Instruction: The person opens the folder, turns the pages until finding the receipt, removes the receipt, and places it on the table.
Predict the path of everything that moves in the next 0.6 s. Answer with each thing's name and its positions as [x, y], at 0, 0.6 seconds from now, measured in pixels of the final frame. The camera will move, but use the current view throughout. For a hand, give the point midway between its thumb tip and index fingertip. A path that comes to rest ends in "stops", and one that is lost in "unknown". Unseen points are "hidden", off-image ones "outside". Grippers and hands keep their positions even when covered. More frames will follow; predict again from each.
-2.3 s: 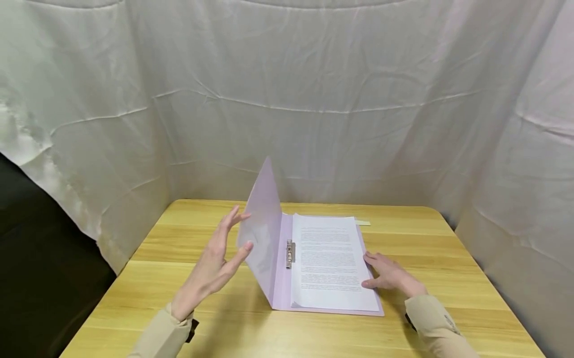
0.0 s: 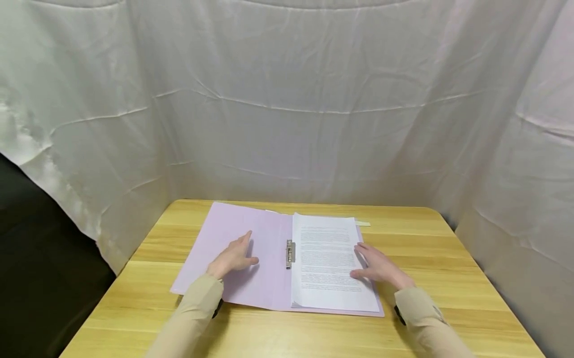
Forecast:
left hand: [256, 245] [277, 248]
right hand: [354, 260] [345, 252]

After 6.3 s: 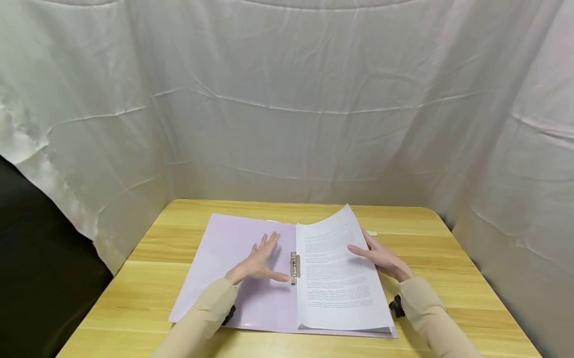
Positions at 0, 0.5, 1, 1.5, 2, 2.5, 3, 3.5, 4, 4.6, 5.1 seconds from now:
white page full of printed text: [335, 271] [336, 267] [331, 265] [324, 262] [316, 261] [299, 258] [290, 259] [284, 261] [278, 264] [270, 269] [268, 272]
left hand: [285, 255] [280, 250] [281, 247] [284, 243] [286, 241] [284, 233] [277, 226] [270, 233] [263, 236] [252, 244] [248, 247]
right hand: [352, 235] [352, 233] [345, 227] [332, 233] [325, 230] [314, 237] [311, 245] [319, 246] [332, 246] [336, 250] [337, 255]

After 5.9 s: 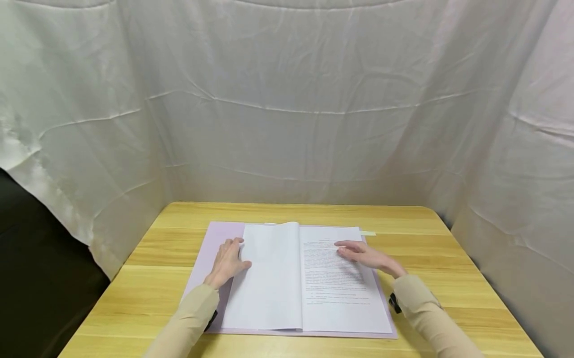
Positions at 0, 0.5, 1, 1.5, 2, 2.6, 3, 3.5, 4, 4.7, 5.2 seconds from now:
left hand: [248, 252] [255, 254] [260, 257] [265, 265] unknown
right hand: [339, 248] [347, 238] [352, 233] [351, 230] [352, 229] [354, 225] [354, 223] [356, 223] [357, 224] [353, 227] [352, 231]

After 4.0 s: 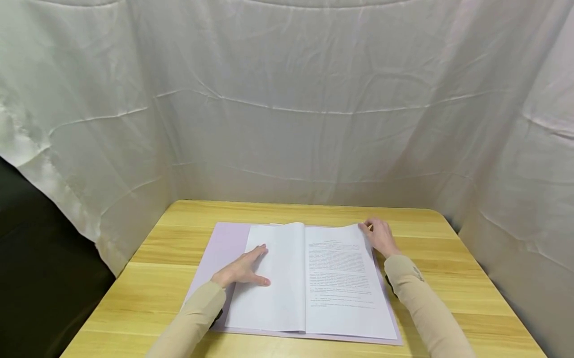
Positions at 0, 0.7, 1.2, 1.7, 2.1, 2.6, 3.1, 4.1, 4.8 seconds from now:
white page full of printed text: [343, 277] [343, 276] [344, 276] [343, 274] [342, 272] [339, 270] [329, 267] [292, 266] [282, 268]
right hand: [363, 226] [359, 229] [358, 233] [360, 234] [362, 233] [357, 232] [350, 231] [332, 238] [331, 245]

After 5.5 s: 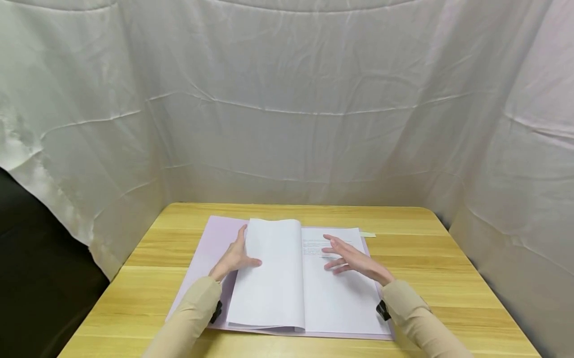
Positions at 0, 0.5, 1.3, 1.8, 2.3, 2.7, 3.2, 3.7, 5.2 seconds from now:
left hand: [255, 243] [255, 249] [255, 257] [257, 259] [261, 261] [262, 260] [267, 258] [268, 256] [266, 253]
right hand: [330, 240] [331, 238] [339, 233] [347, 231] [350, 229] [353, 226] [355, 229] [357, 232] [355, 241]

